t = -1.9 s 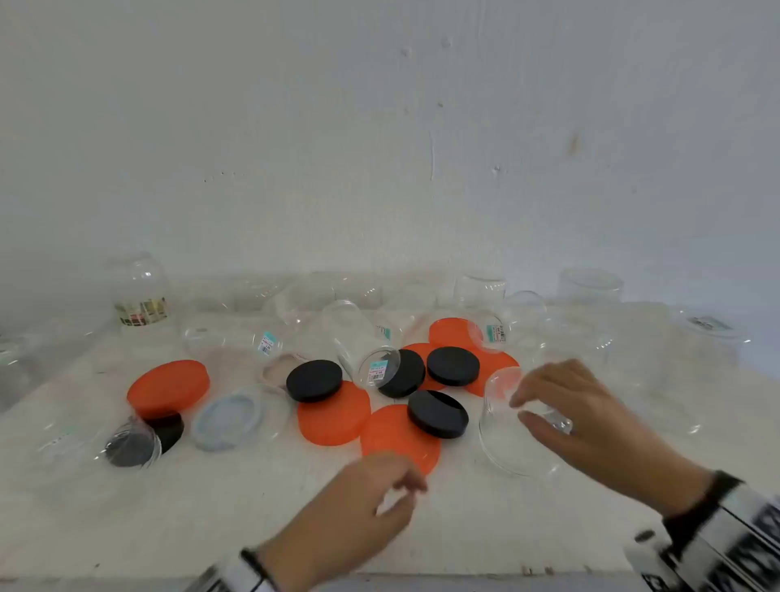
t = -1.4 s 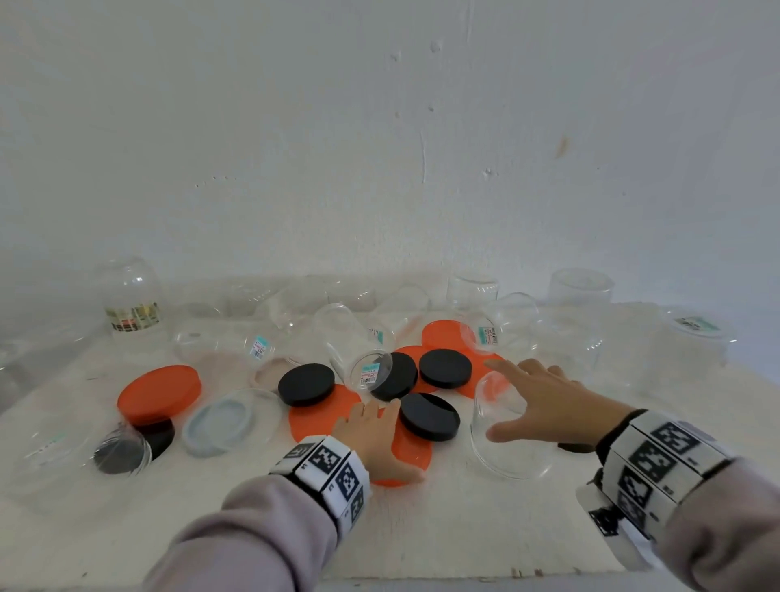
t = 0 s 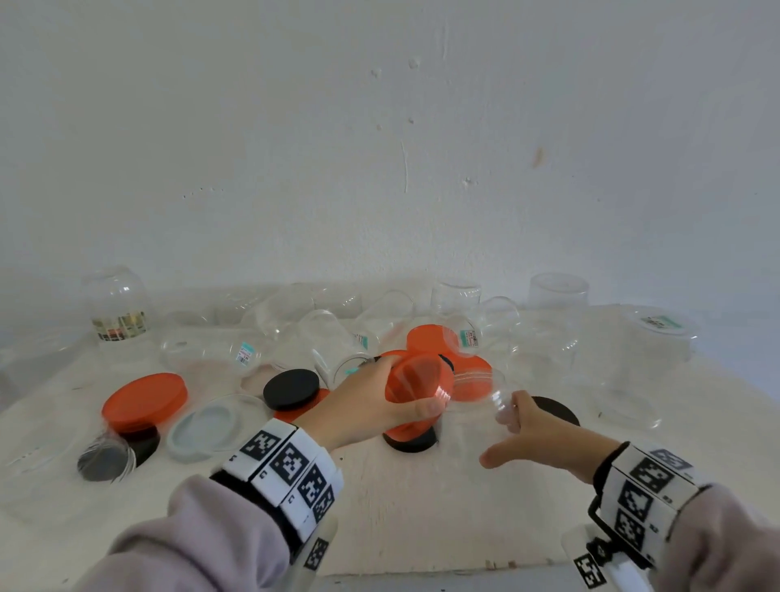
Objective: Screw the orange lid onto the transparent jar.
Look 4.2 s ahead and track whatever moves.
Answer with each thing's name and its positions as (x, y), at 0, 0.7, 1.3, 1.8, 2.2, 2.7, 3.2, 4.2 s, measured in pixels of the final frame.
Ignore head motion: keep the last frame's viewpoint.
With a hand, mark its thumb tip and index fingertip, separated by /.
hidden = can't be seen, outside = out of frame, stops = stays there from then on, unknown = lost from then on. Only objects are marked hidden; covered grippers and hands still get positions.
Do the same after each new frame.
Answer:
orange lid: (417, 395) (475, 402) (467, 403) (462, 409) (462, 409) (466, 408) (465, 407) (469, 415)
wide transparent jar: (475, 421) (476, 440) (466, 444) (461, 448) (461, 447) (465, 448) (462, 448) (466, 454)
left hand: (449, 405)/(427, 356) (494, 435)/(456, 361) (467, 459)/(424, 361) (462, 461)/(438, 388) (464, 456)/(439, 390) (465, 458)/(438, 390) (465, 461)/(439, 392) (469, 467)/(445, 392)
right hand: (477, 464)/(495, 407) (471, 472)/(475, 399) (474, 454)/(469, 354) (447, 447)/(427, 364) (463, 444)/(423, 371) (436, 436)/(435, 368) (451, 443)/(430, 372) (443, 450)/(436, 381)

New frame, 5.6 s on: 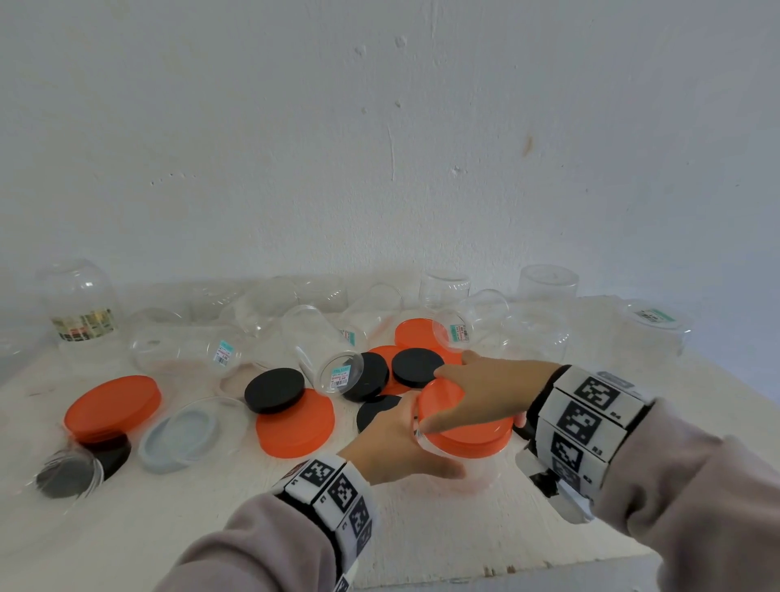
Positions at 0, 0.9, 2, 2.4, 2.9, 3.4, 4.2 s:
orange lid: (464, 417) (466, 417) (464, 417) (463, 418) (461, 419) (460, 418) (372, 320)
wide transparent jar: (461, 458) (462, 459) (460, 457) (459, 459) (457, 458) (455, 457) (379, 359)
left hand: (464, 469)/(436, 392) (464, 471)/(434, 392) (467, 470)/(436, 389) (467, 471)/(437, 387) (471, 473)/(442, 388) (468, 471)/(442, 383) (374, 367)/(360, 313)
right hand: (419, 431)/(430, 373) (429, 446)/(427, 378) (443, 459)/(428, 371) (449, 462)/(425, 370) (434, 451)/(434, 368) (433, 449)/(436, 368) (386, 290)/(384, 308)

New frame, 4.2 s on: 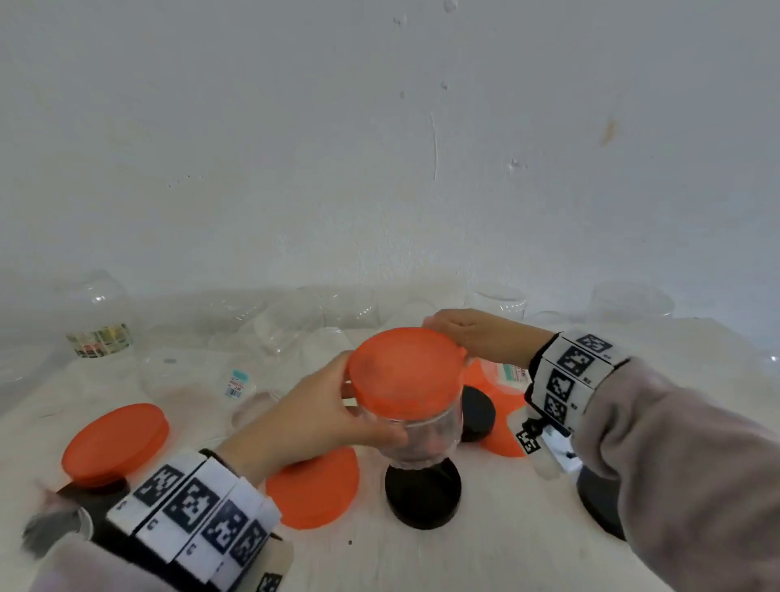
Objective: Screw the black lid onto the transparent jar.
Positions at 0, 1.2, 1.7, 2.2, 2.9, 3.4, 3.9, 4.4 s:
orange lid: (407, 371) (354, 252) (407, 272) (429, 303) (411, 314) stops
wide transparent jar: (414, 426) (360, 294) (406, 306) (425, 335) (408, 345) stops
black lid: (396, 412) (396, 412) (396, 412) (396, 412) (396, 412) (408, 403) (408, 395) (406, 364)
tall transparent jar: hidden (404, 330) (478, 283) (499, 272) (513, 287) (526, 304) (513, 376) (547, 400)
left hand: (408, 443)/(391, 355) (376, 287)/(324, 243) (420, 307)/(375, 261) (426, 341)/(401, 286) (438, 377)/(419, 319) (403, 431)/(410, 381) (414, 427)/(424, 369) (438, 362)/(424, 332)
right hand: (424, 320)/(421, 339) (423, 364)/(382, 317) (483, 327)/(467, 243) (488, 317)/(506, 230) (508, 322)/(554, 250) (547, 313)/(574, 304) (551, 398)/(531, 397) (565, 453)/(531, 437)

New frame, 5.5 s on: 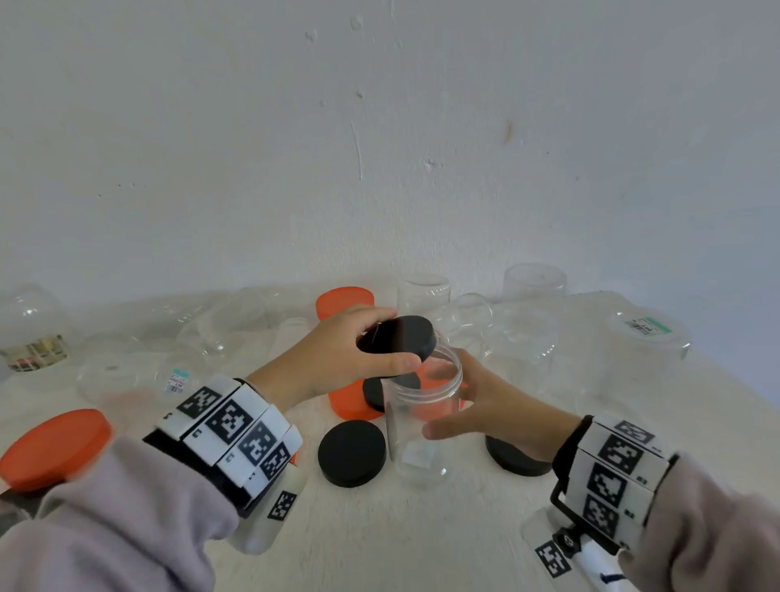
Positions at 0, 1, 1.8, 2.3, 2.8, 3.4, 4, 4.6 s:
black lid: (400, 339) (415, 368) (415, 373) stops
tall transparent jar: (422, 415) (413, 435) stops
left hand: (420, 357)/(418, 315) (417, 427)/(412, 333) (429, 433)/(414, 352) stops
right hand: (423, 435)/(420, 352) (426, 398)/(426, 307) (409, 406)/(369, 352) (414, 404)/(367, 360) (373, 399)/(401, 357) (390, 421)/(377, 362) (405, 414)/(374, 363) (416, 415)/(367, 363)

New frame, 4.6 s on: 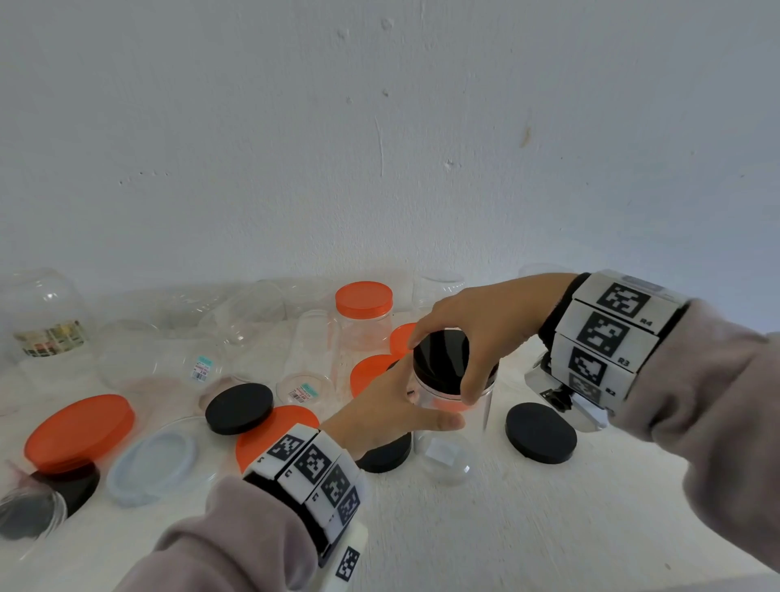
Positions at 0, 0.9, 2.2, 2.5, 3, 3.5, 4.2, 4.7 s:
right hand: (456, 400)/(403, 351) (446, 403)/(409, 350) (410, 378)/(436, 341) (447, 398)/(405, 343) (445, 396)/(408, 338) (443, 396)/(410, 340) (443, 395)/(409, 346) (437, 391)/(408, 347)

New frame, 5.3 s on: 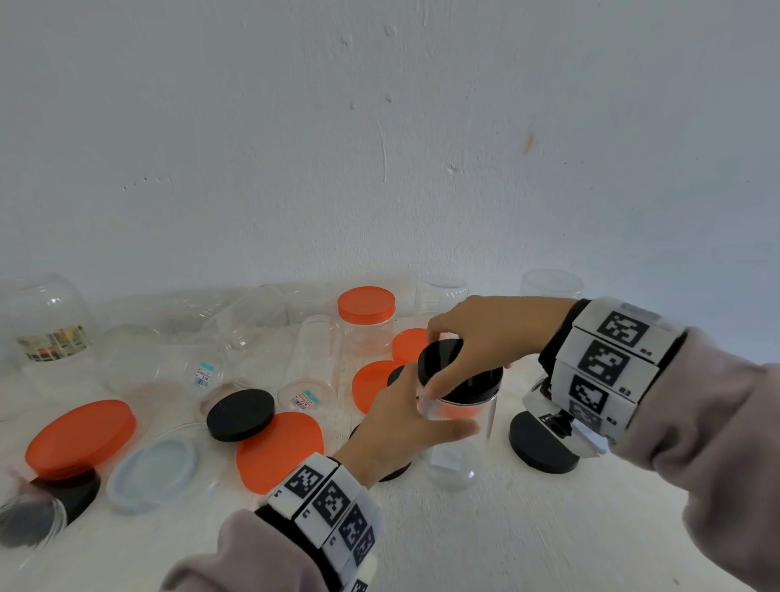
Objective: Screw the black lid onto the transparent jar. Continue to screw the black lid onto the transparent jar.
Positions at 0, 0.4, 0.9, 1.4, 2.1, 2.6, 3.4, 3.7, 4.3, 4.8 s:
left hand: (478, 421)/(449, 354) (478, 424)/(451, 359) (479, 423)/(450, 355) (478, 424)/(449, 353) (478, 421)/(449, 356) (477, 422)/(452, 356) (479, 423)/(449, 353) (477, 422)/(450, 356) (475, 421)/(449, 361) (477, 454)/(459, 391)
right hand: (421, 398)/(429, 358) (442, 406)/(409, 354) (438, 404)/(406, 351) (449, 402)/(408, 350) (420, 394)/(424, 353) (422, 395)/(430, 351) (436, 400)/(427, 370) (422, 393)/(428, 358) (420, 389)/(430, 351) (437, 395)/(436, 352)

